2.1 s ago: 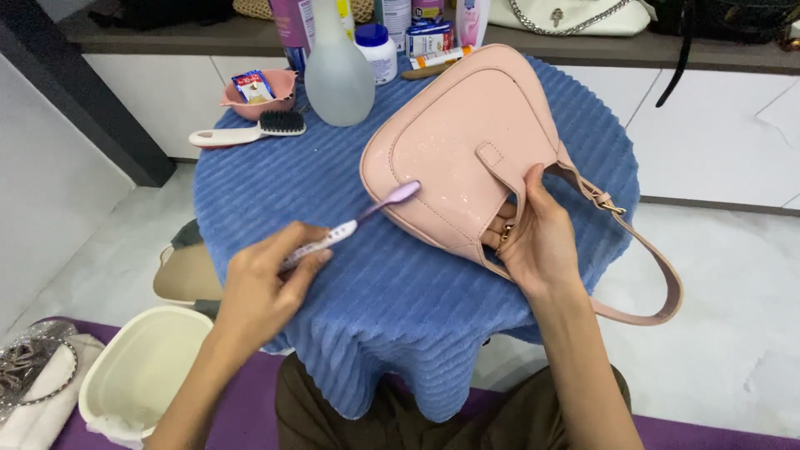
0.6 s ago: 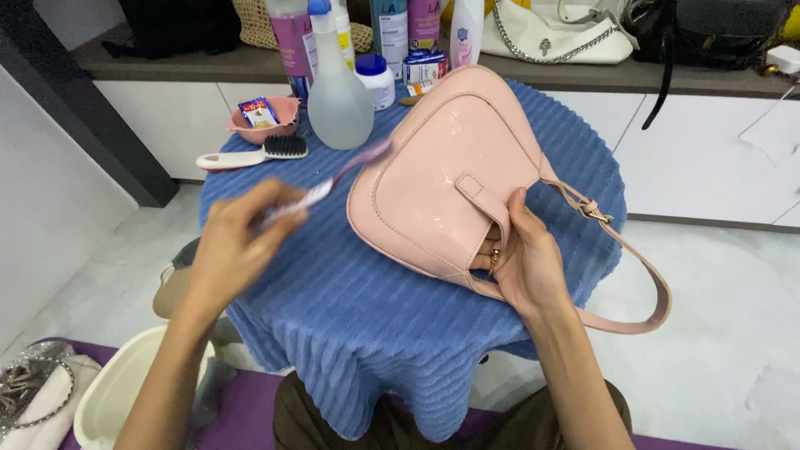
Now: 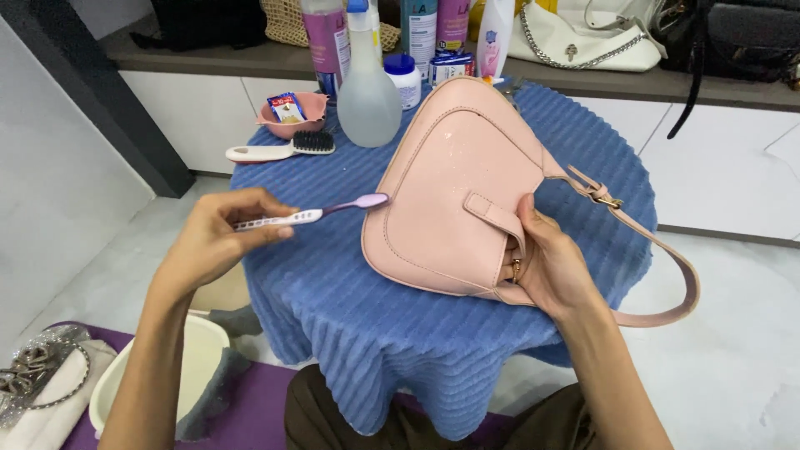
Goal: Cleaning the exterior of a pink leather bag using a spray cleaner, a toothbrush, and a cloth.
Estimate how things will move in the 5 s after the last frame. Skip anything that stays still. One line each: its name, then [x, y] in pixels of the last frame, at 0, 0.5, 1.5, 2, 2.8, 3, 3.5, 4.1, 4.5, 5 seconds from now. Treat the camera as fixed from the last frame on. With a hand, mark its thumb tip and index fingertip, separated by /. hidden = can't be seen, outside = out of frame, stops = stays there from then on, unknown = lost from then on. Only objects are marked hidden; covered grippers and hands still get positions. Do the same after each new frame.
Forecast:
pink leather shoulder bag: [456, 188] [451, 189] [462, 184] [471, 181] [467, 175] [466, 172] [468, 179] [465, 178] [467, 176] [479, 176]
purple and white toothbrush: [311, 215] [327, 194] [424, 129] [480, 158] [496, 193] [495, 191] [432, 152] [448, 173] [432, 185] [379, 223]
left hand: [290, 233]/[291, 215] [307, 215]/[307, 194] [392, 171]/[401, 144] [426, 195]/[454, 172] [452, 229]/[475, 184] [454, 228]/[471, 175] [402, 185]/[405, 154] [408, 217]/[428, 177] [410, 231]/[417, 198] [354, 261]/[350, 247]
right hand: [534, 195]/[501, 223] [532, 200]/[497, 227] [526, 204]/[489, 211] [526, 200]/[487, 209] [533, 197]/[503, 215] [528, 197]/[501, 214] [531, 199]/[496, 205] [535, 197]/[506, 186] [537, 201]/[509, 188] [549, 199]/[525, 208]

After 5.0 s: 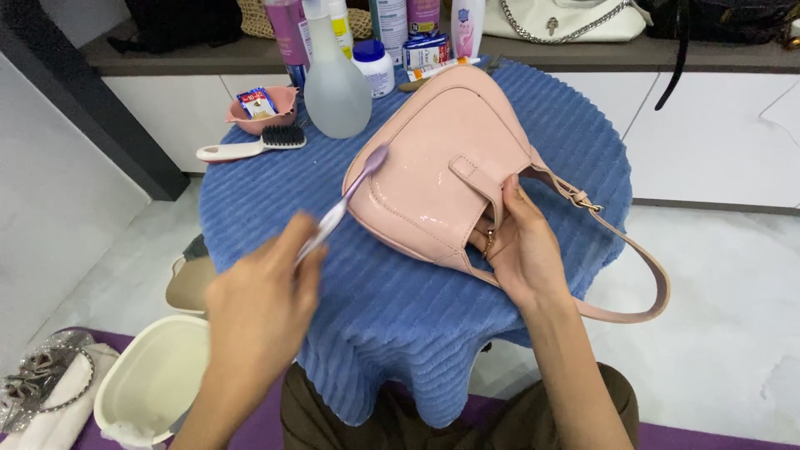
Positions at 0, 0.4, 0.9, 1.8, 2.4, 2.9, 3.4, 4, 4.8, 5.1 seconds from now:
purple and white toothbrush: [335, 215] [370, 141] [331, 188] [361, 268] [407, 281] [421, 261] [398, 231] [398, 200] [415, 177] [396, 178]
left hand: [311, 255]/[306, 241] [340, 177]/[341, 147] [303, 222]/[304, 194] [334, 295]/[337, 275] [373, 300]/[378, 290] [389, 284]/[395, 267] [360, 263]/[374, 233] [367, 228]/[369, 204] [371, 204]/[384, 178] [357, 205]/[365, 182]
right hand: [515, 180]/[491, 191] [495, 186]/[466, 187] [502, 182]/[473, 178] [511, 182]/[487, 182] [520, 181]/[494, 182] [522, 181]/[495, 182] [512, 184]/[486, 185] [513, 183]/[482, 178] [534, 180]/[470, 169] [545, 180]/[472, 168]

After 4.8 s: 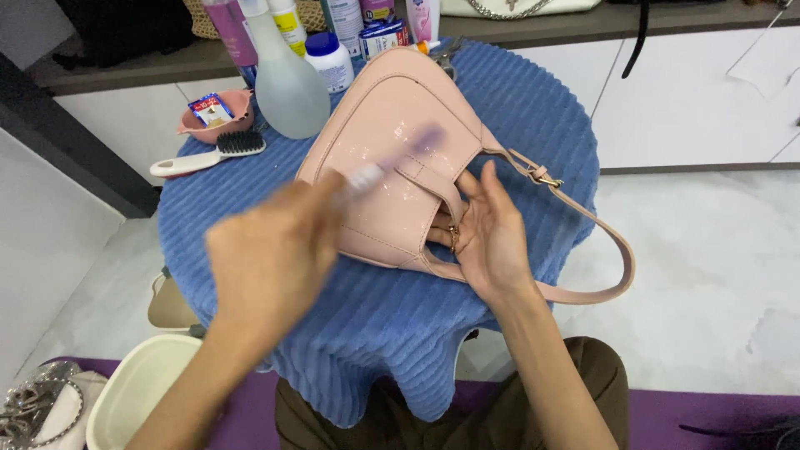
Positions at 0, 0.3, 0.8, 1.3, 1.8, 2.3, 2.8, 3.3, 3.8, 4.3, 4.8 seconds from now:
pink leather shoulder bag: [395, 154] [393, 155] [388, 152] [385, 155] [381, 163] stops
purple and white toothbrush: [365, 176] [345, 180] [338, 217] [354, 208] [348, 167] [298, 147] [322, 201] [334, 250] [352, 237] [366, 251] [368, 237]
left hand: [321, 210]/[331, 181] [306, 213]/[310, 188] [311, 256]/[306, 225] [314, 248]/[321, 213] [291, 198]/[313, 164] [271, 189]/[266, 156] [286, 244]/[287, 205] [301, 286]/[306, 256] [313, 263]/[321, 237] [337, 280]/[342, 248] [338, 270]/[341, 238]
right hand: [492, 167]/[427, 161] [503, 166]/[429, 160] [450, 196]/[426, 162] [443, 201]/[422, 179] [437, 210]/[417, 180] [437, 211]/[418, 175] [439, 206]/[419, 178] [438, 201]/[427, 173] [471, 202]/[438, 168] [451, 186]/[435, 173] [458, 185]/[440, 174]

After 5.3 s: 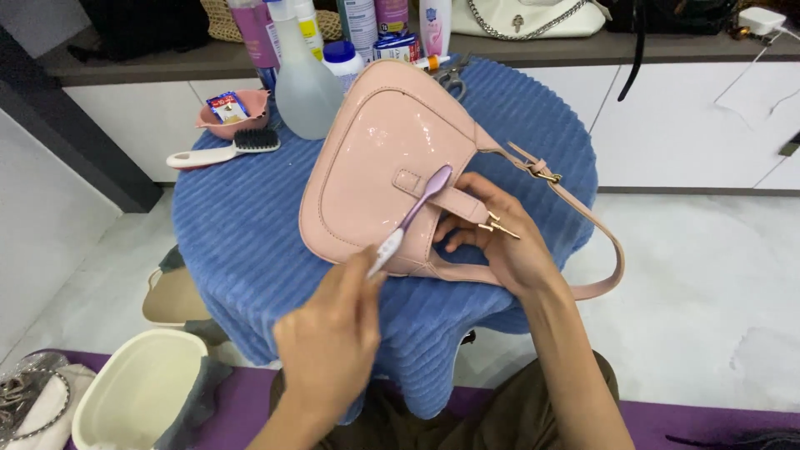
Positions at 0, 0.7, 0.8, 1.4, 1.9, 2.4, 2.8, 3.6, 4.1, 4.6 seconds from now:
pink leather shoulder bag: [392, 162] [405, 160] [423, 145] [417, 147] [416, 138] [415, 144] stops
purple and white toothbrush: [391, 243] [346, 228] [381, 238] [371, 243] [394, 260] [409, 260] [400, 260] [374, 229] [369, 228] [371, 219]
left hand: [369, 280]/[366, 247] [333, 260]/[328, 243] [364, 273]/[361, 249] [357, 273]/[353, 250] [363, 296]/[370, 259] [379, 285]/[385, 256] [370, 282]/[376, 258] [347, 254]/[351, 228] [342, 251]/[342, 228] [352, 249]/[348, 225]
right hand: [475, 201]/[444, 185] [463, 220]/[455, 175] [464, 211]/[467, 165] [460, 213]/[459, 170] [478, 218]/[459, 174] [527, 197]/[457, 176] [528, 196]/[454, 174] [521, 194]/[451, 172] [520, 197]/[451, 172] [473, 200]/[450, 174]

